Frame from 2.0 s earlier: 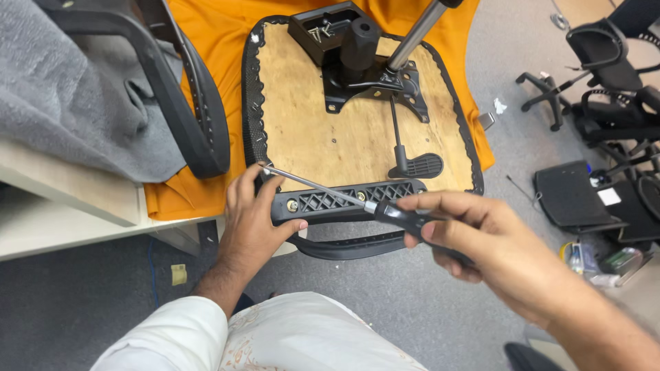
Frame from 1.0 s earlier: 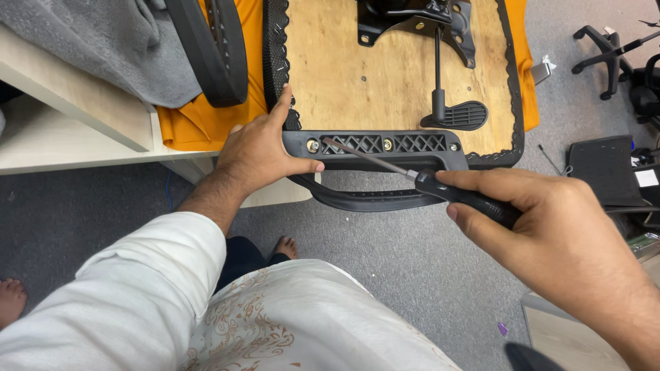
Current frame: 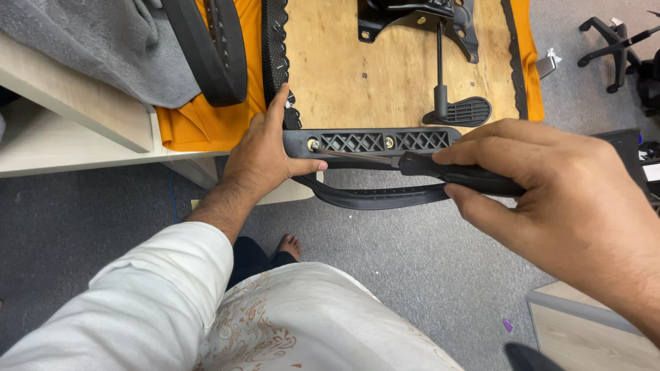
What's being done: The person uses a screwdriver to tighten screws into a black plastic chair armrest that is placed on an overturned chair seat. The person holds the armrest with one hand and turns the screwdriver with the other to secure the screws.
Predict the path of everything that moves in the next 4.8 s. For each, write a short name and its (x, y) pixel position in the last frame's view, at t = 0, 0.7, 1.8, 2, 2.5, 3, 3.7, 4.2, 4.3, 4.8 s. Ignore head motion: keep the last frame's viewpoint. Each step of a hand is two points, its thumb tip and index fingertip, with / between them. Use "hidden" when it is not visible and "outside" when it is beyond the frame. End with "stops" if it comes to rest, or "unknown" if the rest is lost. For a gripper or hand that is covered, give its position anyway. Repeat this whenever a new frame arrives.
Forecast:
black-handled screwdriver: (417, 164) (415, 164) (369, 139) (360, 147) (381, 153) (370, 148) (382, 159) (391, 155) (379, 141) (379, 142)
left hand: (327, 170)/(284, 83) (326, 174)/(282, 86) (323, 156)/(330, 147) (322, 156)/(330, 147) (322, 156)/(330, 144) (321, 155)/(330, 143) (320, 155)/(332, 145) (320, 158)/(330, 146) stops
right hand: (456, 192)/(448, 158) (455, 198)/(445, 164) (416, 178)/(372, 147) (401, 182)/(374, 164) (401, 180)/(388, 160) (423, 189)/(385, 149) (452, 206)/(391, 160) (418, 181)/(408, 144) (413, 176)/(373, 139) (388, 148)/(388, 147)

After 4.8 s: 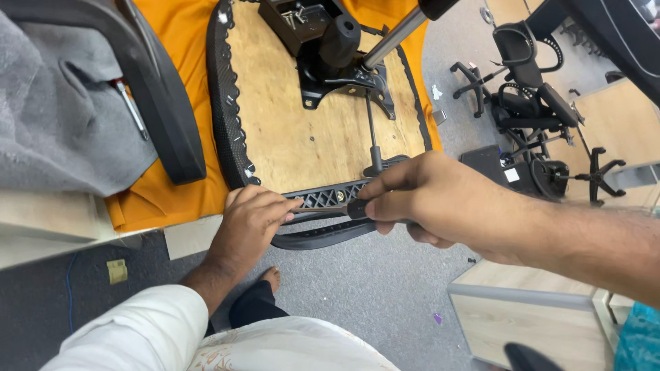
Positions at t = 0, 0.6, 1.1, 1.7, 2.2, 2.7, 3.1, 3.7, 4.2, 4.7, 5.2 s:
black-handled screwdriver: (359, 209) (376, 237) (378, 254) (402, 239) (388, 224) (382, 216) (359, 205) (364, 210) (358, 217) (358, 210) (363, 208)
left hand: (290, 220)/(298, 206) (290, 220)/(295, 198) (282, 212)/(288, 198) (279, 212)/(287, 198) (281, 212)/(288, 197) (282, 212)/(287, 199) (287, 211)/(291, 202) (285, 219)/(291, 210) (286, 216)/(290, 209) (286, 220)/(293, 211) (286, 214)/(291, 207)
right hand: (371, 217)/(364, 209) (404, 261)/(393, 239) (403, 270)/(390, 252) (428, 264)/(427, 234) (416, 246)/(416, 223) (415, 240)/(406, 217) (410, 224)/(373, 203) (388, 225)/(366, 205) (410, 240)/(358, 222) (384, 232)/(361, 210) (411, 224)/(356, 203)

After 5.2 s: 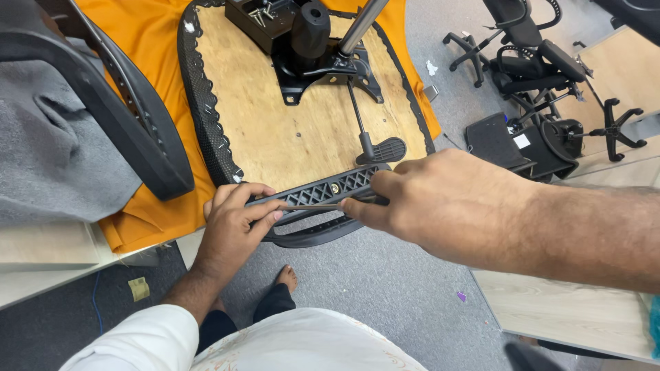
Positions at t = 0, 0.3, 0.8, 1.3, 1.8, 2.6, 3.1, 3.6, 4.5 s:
black-handled screwdriver: (353, 205) (346, 203) (350, 201) (328, 207) (347, 201) (344, 203) (354, 197) (351, 205) (343, 201)
right hand: (404, 217)/(345, 200) (392, 218)/(340, 203) (366, 221)/(357, 199) (377, 222)/(345, 210) (365, 219)/(353, 195) (399, 208)/(351, 198) (376, 208)/(365, 187) (380, 222)/(349, 204) (375, 221)/(348, 198)

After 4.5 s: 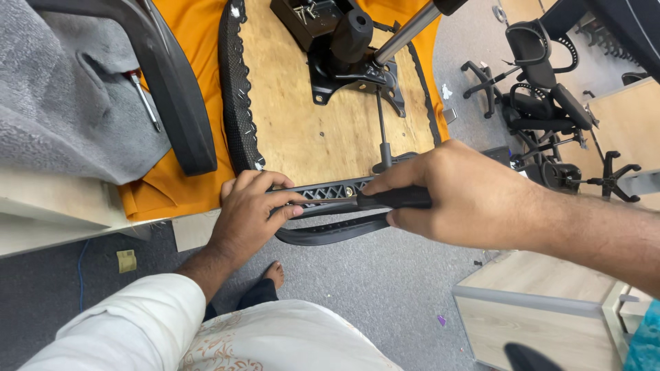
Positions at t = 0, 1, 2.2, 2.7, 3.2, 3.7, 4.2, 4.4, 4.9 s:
black-handled screwdriver: (369, 199) (362, 207) (367, 200) (365, 199) (344, 204) (431, 210) (392, 205) (384, 206) (383, 208)
black plastic chair armrest: (339, 203) (336, 203) (336, 204) (337, 206) (326, 204) (340, 200) stops
left hand: (300, 211)/(302, 203) (291, 210)/(287, 202) (290, 210)/(291, 200) (291, 213)/(290, 206) (289, 215)/(290, 207) (271, 188)/(270, 172) (275, 193)/(272, 176) (276, 191)/(273, 178) (276, 193)/(275, 183)
right hand: (399, 222)/(374, 197) (408, 240)/(369, 211) (408, 234)/(372, 204) (386, 222)/(362, 200) (349, 210)/(337, 198) (458, 233)/(454, 214) (431, 235)/(418, 211) (418, 229)/(405, 208) (417, 232)/(404, 208)

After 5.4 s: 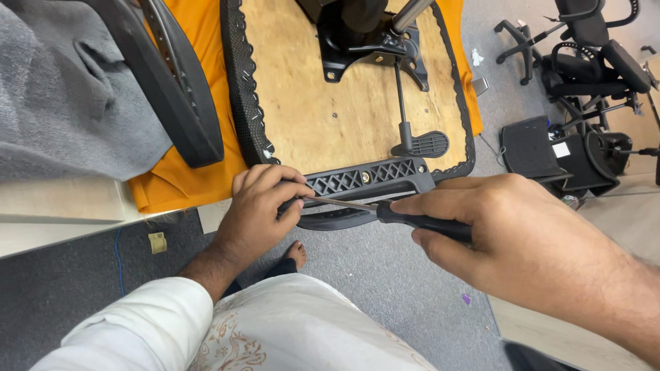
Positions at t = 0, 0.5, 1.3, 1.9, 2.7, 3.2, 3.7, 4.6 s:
black-handled screwdriver: (390, 212) (385, 207) (377, 209) (376, 199) (391, 194) (385, 201) (385, 195) (378, 199)
right hand: (419, 239)/(399, 208) (408, 245)/(389, 212) (393, 232)/(378, 215) (418, 230)/(378, 202) (408, 185)/(397, 182) (434, 227)/(392, 201) (410, 234)/(365, 173) (424, 224)/(384, 194)

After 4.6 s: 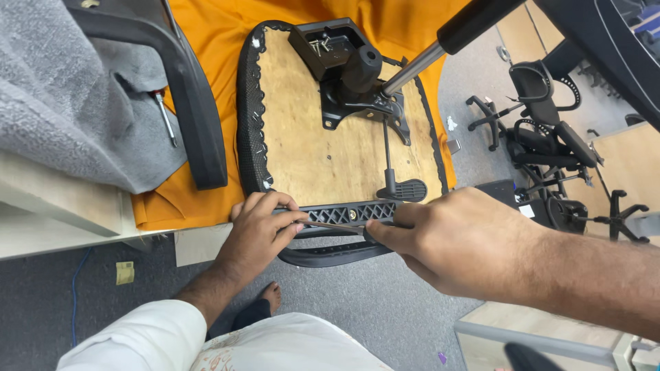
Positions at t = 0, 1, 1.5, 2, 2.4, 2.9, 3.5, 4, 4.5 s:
black-handled screwdriver: (372, 232) (384, 233) (386, 218) (384, 222) (415, 226) (398, 227) (382, 222) (378, 222) (370, 220)
left hand: (300, 230)/(305, 221) (299, 232)/(306, 220) (297, 231)/(304, 218) (299, 231)/(305, 215) (306, 239)/(303, 205) stops
right hand: (411, 257)/(377, 228) (399, 251)/(376, 226) (424, 242)/(391, 206) (411, 239)/(418, 205) (462, 221)/(489, 200) (437, 232)/(461, 205) (415, 238)/(423, 192) (394, 236)/(410, 203) (412, 244)/(384, 214)

